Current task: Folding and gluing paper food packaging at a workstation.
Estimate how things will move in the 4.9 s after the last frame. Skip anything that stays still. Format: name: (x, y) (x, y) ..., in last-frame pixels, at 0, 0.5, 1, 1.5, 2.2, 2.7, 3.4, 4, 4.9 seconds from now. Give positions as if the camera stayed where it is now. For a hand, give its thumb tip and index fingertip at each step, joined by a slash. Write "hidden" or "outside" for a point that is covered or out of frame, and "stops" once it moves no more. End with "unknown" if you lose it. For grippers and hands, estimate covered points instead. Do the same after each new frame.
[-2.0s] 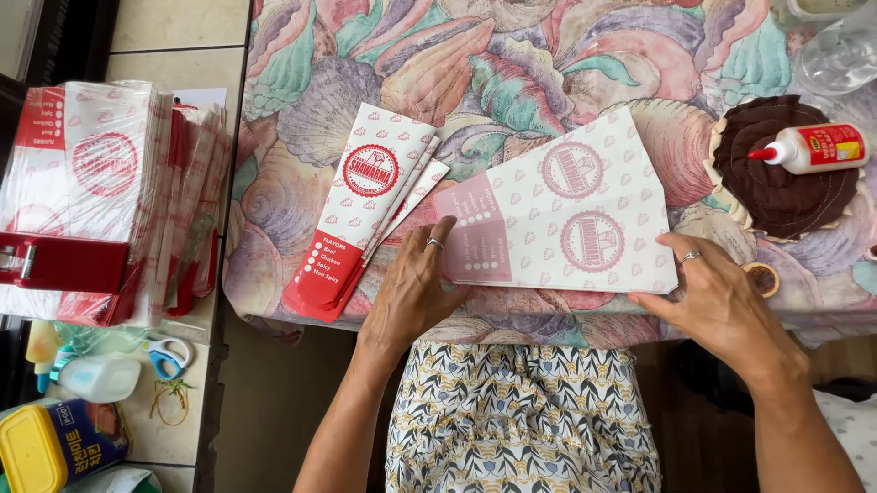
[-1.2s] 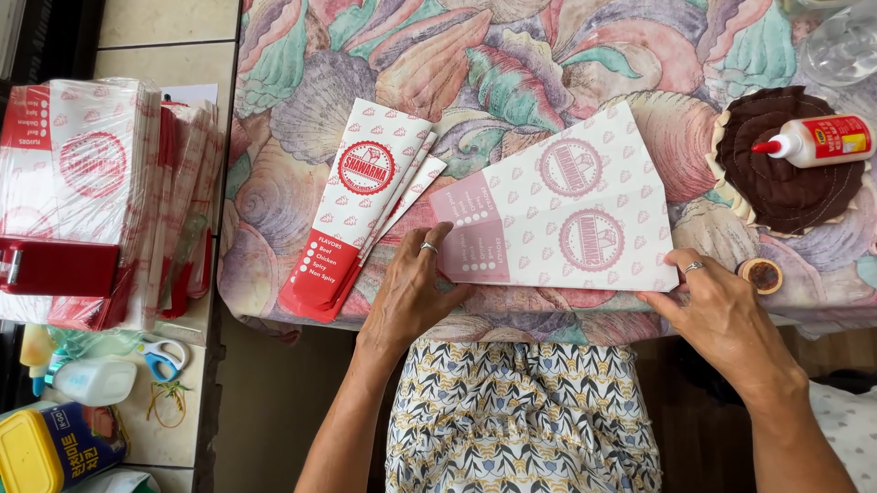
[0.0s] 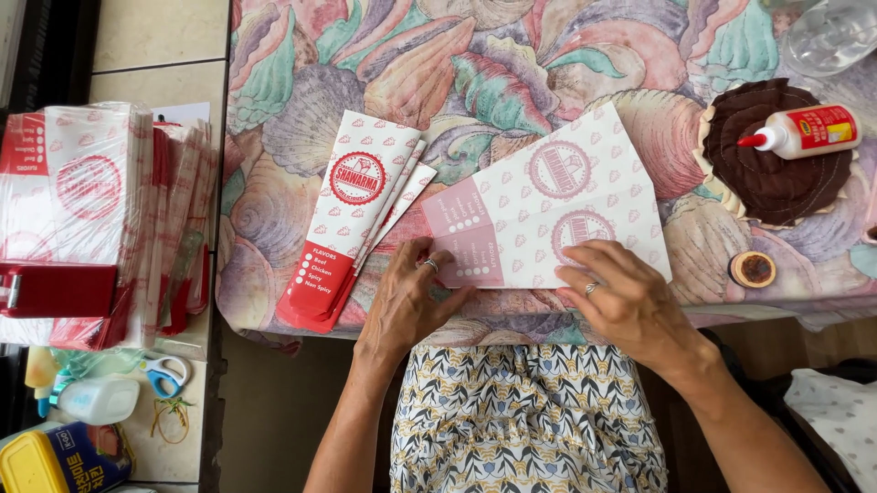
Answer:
right hand: (566, 289)/(560, 275) (558, 288)/(558, 280) (559, 283)/(558, 277) (552, 279)/(556, 276) (547, 285)/(556, 276) stops

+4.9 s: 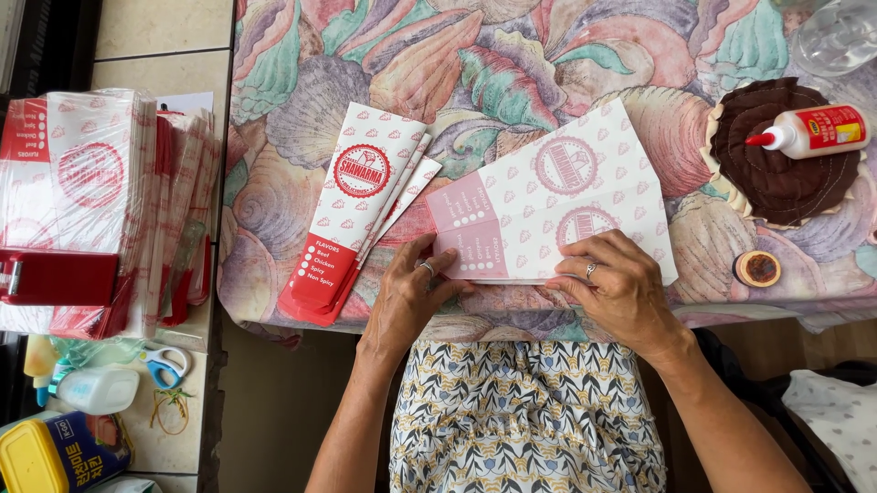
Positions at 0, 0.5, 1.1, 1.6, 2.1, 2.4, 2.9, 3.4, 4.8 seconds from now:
left hand: (468, 284)/(452, 253) (465, 270)/(453, 251) (459, 269)/(454, 251) (459, 279)/(458, 267) (453, 273)/(450, 271) (453, 272)/(451, 272) (454, 262)/(446, 262) (451, 264)/(450, 259) (456, 269)/(450, 272)
right hand: (548, 277)/(557, 272) (531, 279)/(540, 271) (511, 275)/(513, 272) (511, 270)/(513, 276) (512, 271)/(514, 274) (510, 269)/(510, 273) (506, 270)/(509, 266) (509, 261)/(514, 263) (511, 274)/(516, 276)

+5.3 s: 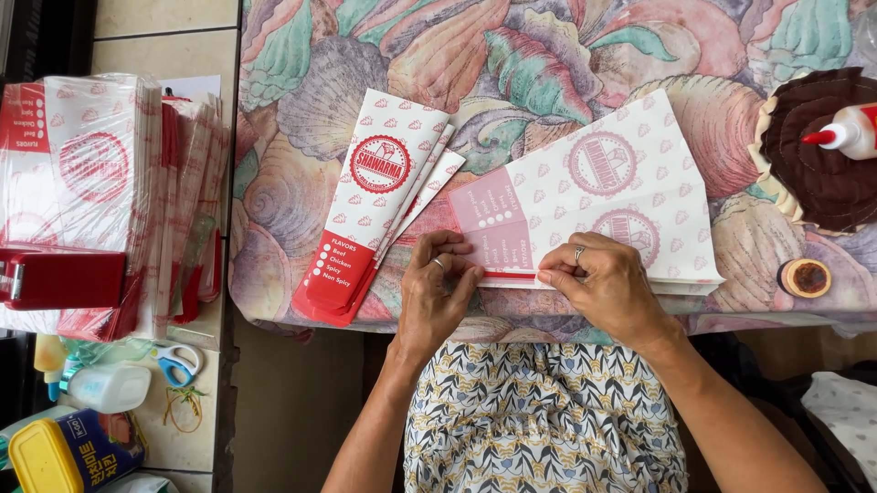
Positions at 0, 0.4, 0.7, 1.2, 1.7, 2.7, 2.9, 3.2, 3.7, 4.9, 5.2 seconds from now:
small round tan cap with dark center: (804, 278) (804, 278) (804, 278) (804, 278) (804, 278) (804, 278) (804, 278) (804, 278) (804, 278) (809, 280) (695, 280)
left hand: (483, 267)/(473, 274) (479, 268)/(466, 269) (498, 287)/(511, 282) (504, 314)/(523, 275) (536, 326)/(545, 279) (537, 333)/(564, 274) (534, 337)/(564, 273) (534, 337)/(562, 271) (530, 330)/(563, 270) (537, 324)/(560, 269) (538, 319)/(562, 268)
right hand: (543, 268)/(543, 271) (546, 275)/(543, 271) (543, 272)/(541, 270) (585, 274)/(586, 275) (591, 276)/(602, 273) (593, 279)/(598, 271) (592, 277)/(600, 271) (621, 282)/(629, 277) (626, 276)/(636, 269) (762, 277)/(799, 261) (666, 282)/(680, 277)

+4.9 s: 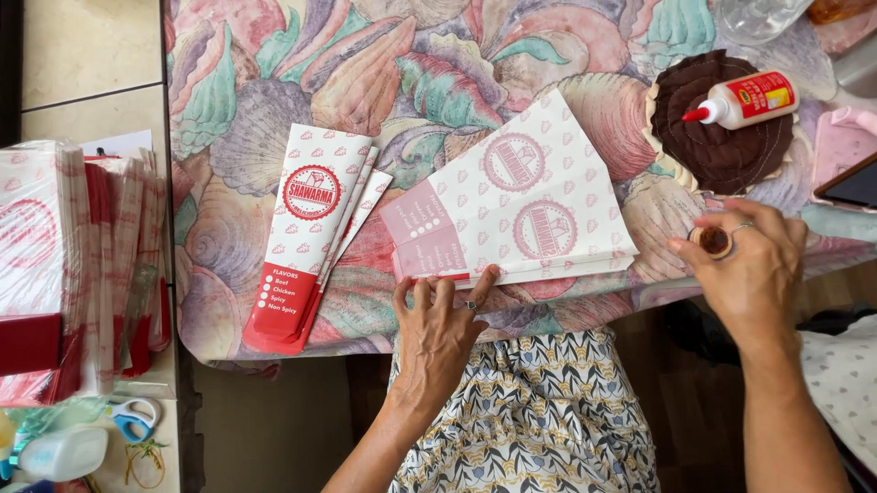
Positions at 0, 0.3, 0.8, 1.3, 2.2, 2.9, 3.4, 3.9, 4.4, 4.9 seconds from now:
small round tan cap with dark center: (713, 241) (602, 255) (592, 266) (629, 259) (461, 270) (385, 287) (366, 272) stops
left hand: (482, 319)/(489, 264) (481, 315)/(490, 263) (475, 313)/(487, 265) (446, 314)/(489, 267) (485, 304)/(469, 262) (419, 283)/(409, 269) (379, 272)/(371, 262) (487, 303)/(488, 282) (508, 298)/(485, 260) (509, 291)/(487, 259)
right hand: (673, 244)/(701, 225) (580, 261)/(589, 254) (572, 277)/(577, 258) (613, 270)/(621, 250) (499, 291)/(497, 265) (520, 281)/(517, 273) (507, 286)/(512, 267) (527, 264)/(513, 263) (510, 260)/(513, 258) (469, 144)/(475, 145)

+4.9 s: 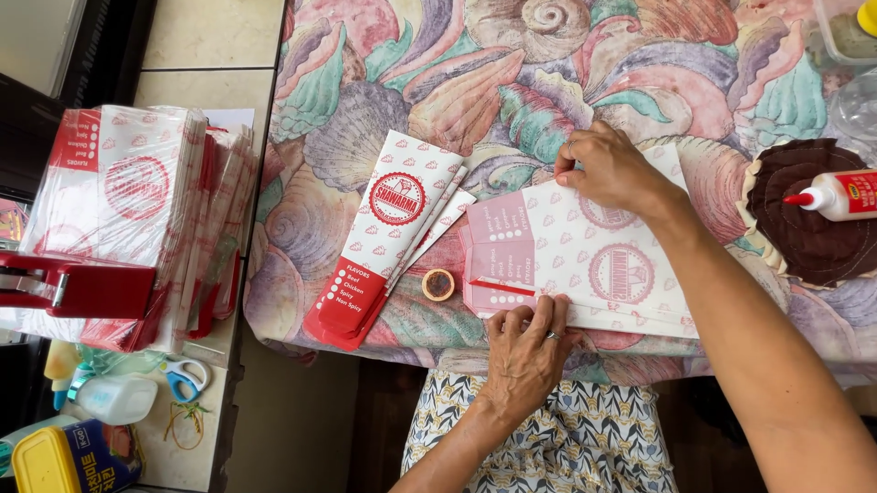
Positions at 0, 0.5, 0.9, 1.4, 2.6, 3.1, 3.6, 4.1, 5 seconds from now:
red and white shawarma wrapper sheet: (592, 242) (591, 269) (596, 272) (595, 271) (592, 277) (592, 278) (592, 278) (591, 281) (605, 273)
small round tan cap with dark center: (438, 285) (438, 285) (438, 285) (438, 285) (438, 285) (438, 285) (438, 285) (438, 286) (487, 236)
left hand: (577, 335)/(561, 298) (574, 331)/(561, 298) (536, 319)/(543, 303) (507, 296)/(514, 298) (509, 296)/(509, 303) (521, 294)/(537, 289) (599, 356)/(582, 286) (533, 275)/(501, 265) (581, 358)/(583, 295)
right hand: (559, 182)/(565, 184) (567, 296)/(569, 287) (571, 298)/(571, 298) (610, 308)/(605, 307) (673, 321)/(665, 314) (672, 323)/(654, 313) (681, 336)/(638, 319) (446, 301)/(436, 297) (482, 247)/(474, 241)

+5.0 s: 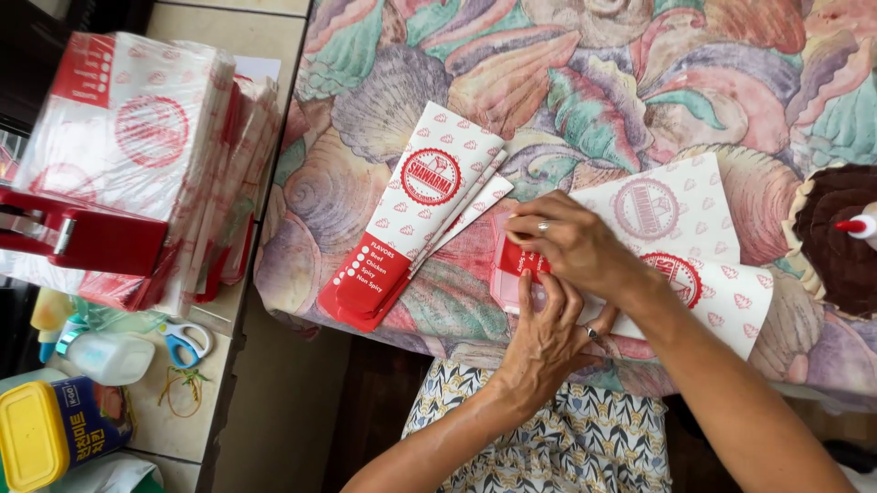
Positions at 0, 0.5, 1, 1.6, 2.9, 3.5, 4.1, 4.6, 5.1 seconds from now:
red and white shawarma wrapper sheet: (639, 279) (623, 280) stops
small round tan cap with dark center: (521, 227) (746, 265) (494, 240) (699, 337) (790, 323) (598, 248) (579, 240) (760, 271) hidden
left hand: (600, 363)/(615, 300) (603, 369)/(622, 299) (593, 357)/(612, 299) (595, 364)/(613, 301) (579, 343)/(612, 298) (591, 353)/(639, 318) (590, 351)/(643, 317) (645, 362)/(645, 315) (609, 311)/(654, 315)
right hand: (519, 239)/(510, 231) (747, 277)/(742, 254) (491, 255)/(481, 243) (695, 356)/(702, 327) (770, 336)/(779, 328) (595, 266)/(589, 250) (578, 259)/(567, 249) (745, 271)/(751, 255) (791, 306)/(786, 297)

